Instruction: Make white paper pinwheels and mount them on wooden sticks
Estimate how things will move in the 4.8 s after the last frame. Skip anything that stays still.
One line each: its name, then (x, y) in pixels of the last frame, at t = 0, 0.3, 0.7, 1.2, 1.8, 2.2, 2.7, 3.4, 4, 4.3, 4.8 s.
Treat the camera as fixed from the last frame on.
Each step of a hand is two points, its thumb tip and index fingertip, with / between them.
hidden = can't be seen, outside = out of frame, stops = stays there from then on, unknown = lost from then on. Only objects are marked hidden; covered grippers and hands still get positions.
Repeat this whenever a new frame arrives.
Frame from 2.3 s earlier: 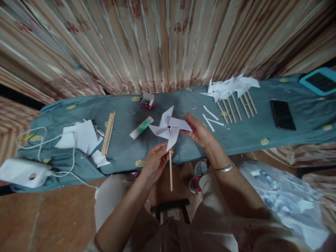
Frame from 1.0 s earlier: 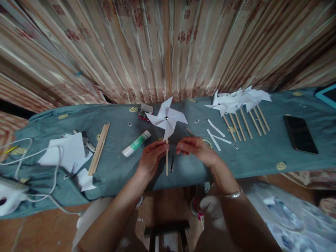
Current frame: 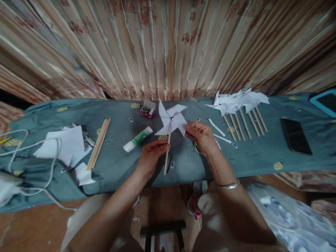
white paper pinwheel on a wooden stick: (172, 122) (171, 121) (171, 122) (170, 121) (182, 129) (180, 128) (178, 126) (176, 124) (175, 123) (174, 122) (184, 132)
left hand: (172, 145)/(168, 143) (173, 145)/(168, 143) (174, 145)/(169, 143) (172, 144)/(168, 143) (181, 152)/(176, 149) (179, 150)/(174, 148) (177, 148)/(174, 146) (177, 147)/(173, 145) (176, 145)/(171, 144) (176, 146)/(171, 145) (182, 155)/(178, 153)
right hand: (184, 126)/(186, 130) (182, 129)/(183, 133) (177, 133)/(178, 137) (190, 125)/(188, 135) (195, 120)/(194, 124) (192, 123)/(192, 128) (189, 126)/(189, 128) (185, 128)/(185, 130) (184, 128)/(180, 134) (194, 120)/(189, 132) (197, 117)/(194, 123)

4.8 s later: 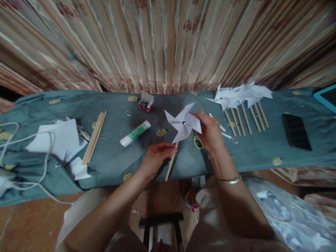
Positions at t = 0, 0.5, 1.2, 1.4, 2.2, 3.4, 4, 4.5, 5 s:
white paper pinwheel on a wooden stick: (183, 126) (181, 125) (178, 122) stops
left hand: (181, 149)/(177, 148) (179, 148)/(176, 147) (177, 146)/(173, 144) stops
right hand: (197, 110)/(193, 117) (192, 114)/(192, 120) (189, 117)/(191, 123) (188, 118)/(191, 124) (185, 122)/(185, 122) (179, 126)/(182, 126) (195, 113)/(190, 119) (191, 116)/(190, 123) (190, 118)/(188, 123)

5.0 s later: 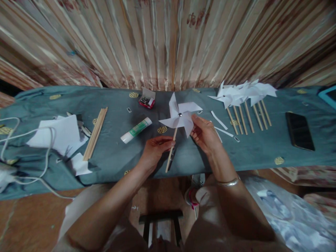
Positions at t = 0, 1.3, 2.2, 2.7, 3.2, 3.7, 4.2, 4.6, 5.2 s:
white paper pinwheel on a wooden stick: (180, 118) (179, 118) (176, 116) (173, 113) (160, 105) (160, 106) (211, 90) (220, 97) (220, 97)
left hand: (179, 142)/(174, 140) (179, 144)/(174, 140) (177, 144)/(172, 141) (174, 142)/(170, 139) (168, 136)/(164, 133) (169, 138)/(166, 133) (167, 141)/(164, 134) stops
right hand: (192, 114)/(190, 120) (188, 120)/(186, 123) (181, 122)/(181, 124) (179, 124)/(177, 127) (162, 146)/(166, 146) (158, 152)/(165, 153) (206, 127)/(209, 132) (224, 122)/(226, 123) (223, 121)/(228, 121)

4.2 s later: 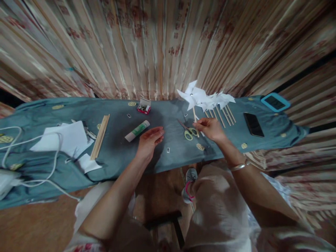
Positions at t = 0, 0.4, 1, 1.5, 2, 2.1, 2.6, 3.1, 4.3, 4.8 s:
white paper pinwheel on a wooden stick: (192, 98) (200, 104) stops
left hand: (167, 130)/(162, 129) (167, 132)/(162, 130) (168, 131)/(163, 130) (168, 131)/(163, 130) (177, 133)/(172, 131) (179, 135)/(175, 132) (177, 141)/(175, 139) (172, 146)/(171, 143) (136, 174)/(135, 176) unknown
right hand: (192, 123)/(194, 128) (205, 122)/(206, 123) (204, 121)/(208, 121) (204, 122)/(207, 123) (204, 122)/(208, 123) (204, 122)/(208, 123) (204, 122)/(209, 123) (205, 122)/(208, 123) (155, 136)/(157, 129) (156, 136)/(157, 128)

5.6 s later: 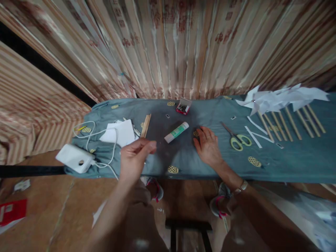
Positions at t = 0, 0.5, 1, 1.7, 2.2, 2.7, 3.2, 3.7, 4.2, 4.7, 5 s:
white paper square: (124, 132) (124, 130) (124, 130) (124, 129) (126, 129) (151, 126) (201, 138) (214, 136) (214, 148) (205, 149) (204, 148)
left hand: (154, 142)/(152, 153) (135, 139)/(133, 133) (132, 137)/(132, 135) (128, 136)/(129, 137) (128, 136)/(129, 137) (145, 132)/(146, 132) (197, 155)/(200, 153) (215, 154)/(221, 140) (207, 146)/(196, 131) (204, 154)/(190, 138) (201, 160)/(198, 146)
right hand: (195, 138)/(196, 130) (195, 139)/(196, 130) (195, 138)/(196, 130) (195, 138)/(196, 130) (195, 138)/(196, 130) (196, 138)/(196, 129) (211, 149)/(214, 133) (224, 147)/(216, 145) (226, 144)/(220, 138) (220, 158)/(211, 152) (215, 158)/(211, 160)

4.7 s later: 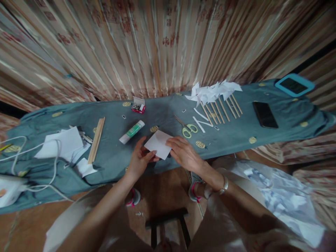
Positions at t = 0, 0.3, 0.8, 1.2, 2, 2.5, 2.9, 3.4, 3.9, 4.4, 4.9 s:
left hand: (156, 150)/(146, 137) (153, 155)/(150, 144) (157, 153)/(159, 153) (157, 154)/(159, 152) (156, 158)/(157, 148) (165, 170)/(166, 156) stops
right hand: (171, 150)/(164, 146) (167, 151)/(165, 154) (168, 153)/(171, 156) (168, 149)/(168, 152) (167, 147)/(165, 145) stops

